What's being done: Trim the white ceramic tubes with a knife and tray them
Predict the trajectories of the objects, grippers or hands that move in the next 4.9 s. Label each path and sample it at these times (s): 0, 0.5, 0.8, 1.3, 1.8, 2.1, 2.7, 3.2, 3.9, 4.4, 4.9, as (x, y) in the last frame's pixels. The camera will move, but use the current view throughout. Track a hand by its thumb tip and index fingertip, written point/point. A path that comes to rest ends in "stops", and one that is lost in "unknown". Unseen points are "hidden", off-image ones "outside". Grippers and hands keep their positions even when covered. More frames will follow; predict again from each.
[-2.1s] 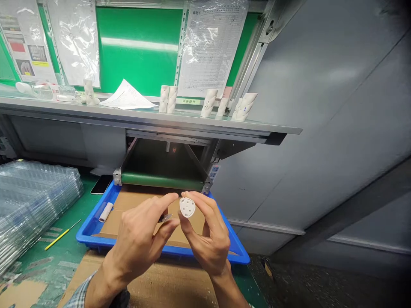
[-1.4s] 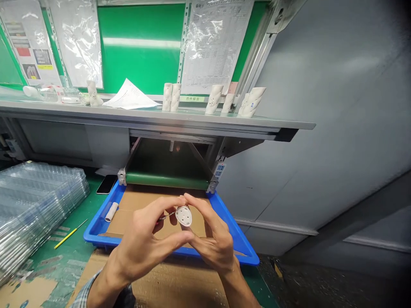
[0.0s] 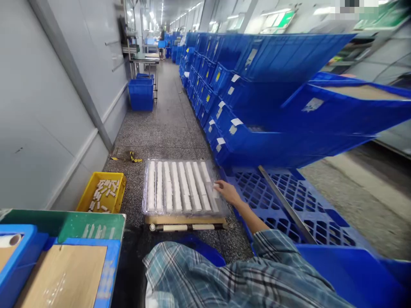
white ceramic tube: (6, 241) (6, 241) (6, 241) outside hidden hidden hidden hidden hidden hidden hidden

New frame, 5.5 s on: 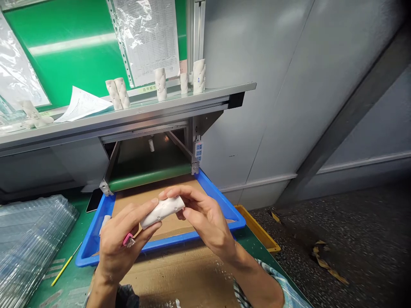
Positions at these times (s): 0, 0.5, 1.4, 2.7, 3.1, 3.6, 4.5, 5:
pink craft knife: (128, 240) (129, 239) (88, 244) (95, 241) (139, 224) (133, 225) (133, 221) (135, 227)
white ceramic tube: (162, 211) (163, 211) (165, 203) (167, 207) (165, 208) (164, 209) (159, 212) (163, 209)
left hand: (155, 221)/(156, 203) (155, 220)/(156, 203) (148, 215)/(147, 204) (159, 217)/(153, 204) (155, 213)/(159, 206) (148, 214)/(160, 204) (150, 215)/(159, 205) (156, 216)/(159, 203)
right hand: (178, 207)/(167, 199) (176, 208)/(168, 198) (172, 206)/(165, 191) (172, 211)/(164, 196) (172, 214)/(165, 197) (173, 214)/(166, 198) (171, 222)/(159, 209) (161, 217)/(159, 196)

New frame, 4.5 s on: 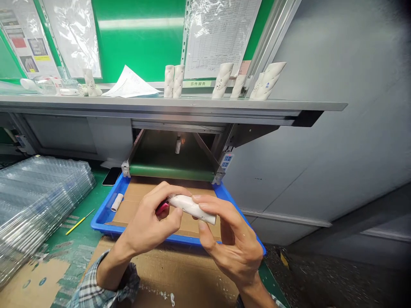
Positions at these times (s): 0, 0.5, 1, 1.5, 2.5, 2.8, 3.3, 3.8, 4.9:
pink craft knife: (162, 207) (163, 213) (164, 216) (172, 213) (149, 212) (149, 213) (150, 213) (152, 217) (149, 212)
white ceramic tube: (192, 209) (197, 207) (201, 205) (193, 206) (189, 216) (190, 217) (190, 213) (193, 210) (189, 218)
left hand: (181, 208)/(192, 202) (188, 211)/(192, 200) (182, 208)/(190, 192) (190, 210)/(185, 199) (199, 226)/(173, 216) (198, 227)/(171, 220) (194, 220)/(171, 219) (196, 217)/(175, 221) (196, 226)/(169, 221)
right hand: (199, 222)/(199, 206) (194, 214)/(199, 193) (203, 208)/(203, 191) (188, 212)/(190, 200) (192, 223)/(180, 202) (193, 223)/(181, 203) (194, 219)/(187, 202) (193, 212)/(198, 204) (197, 221)/(185, 207)

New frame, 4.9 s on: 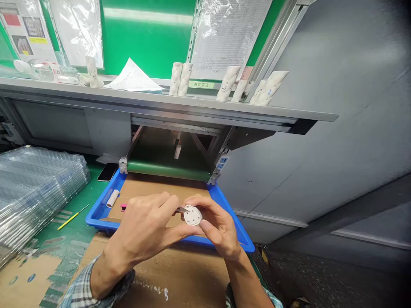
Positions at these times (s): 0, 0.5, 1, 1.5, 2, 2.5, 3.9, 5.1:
pink craft knife: (152, 208) (150, 209) (178, 219) (175, 227) hidden hidden hidden hidden
white ceramic tube: (192, 215) (192, 215) (192, 213) (194, 208) (196, 207) (194, 213) (197, 203) hidden
left hand: (200, 223)/(171, 218) (200, 224)/(170, 222) (195, 220)/(195, 203) (198, 221)/(189, 214) (184, 210)/(194, 192) (182, 214)/(194, 203) (182, 214)/(188, 200) unknown
right hand: (199, 219)/(188, 204) (200, 220)/(187, 207) (200, 216)/(188, 200) (187, 214)/(185, 195) (195, 213)/(193, 198) (197, 220)/(190, 202) (197, 206)/(198, 199) unknown

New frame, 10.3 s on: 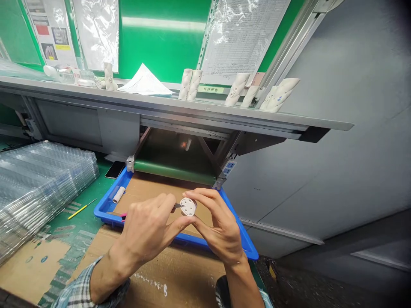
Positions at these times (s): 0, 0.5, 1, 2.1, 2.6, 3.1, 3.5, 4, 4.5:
pink craft knife: (151, 210) (154, 216) (156, 221) (123, 210) (121, 212) (172, 197) (158, 217) (156, 205) (146, 209)
white ceramic tube: (188, 206) (191, 210) (195, 213) (190, 203) (189, 203) (189, 205) (185, 204) (192, 206) (186, 206)
left hand: (192, 214)/(172, 214) (195, 217)/(175, 221) (196, 219)/(182, 222) (178, 207)/(186, 192) (175, 206)/(185, 192) (176, 201)/(183, 191) (189, 218)/(196, 210) (179, 207)/(171, 194) (193, 219)/(167, 212)
right hand: (187, 210)/(186, 195) (190, 209)/(195, 202) (189, 211)/(202, 209) (189, 209)/(192, 196) (189, 208)/(191, 195) (188, 210)/(189, 197) (190, 212)/(199, 190) (191, 212)/(187, 186) (184, 213)/(182, 195)

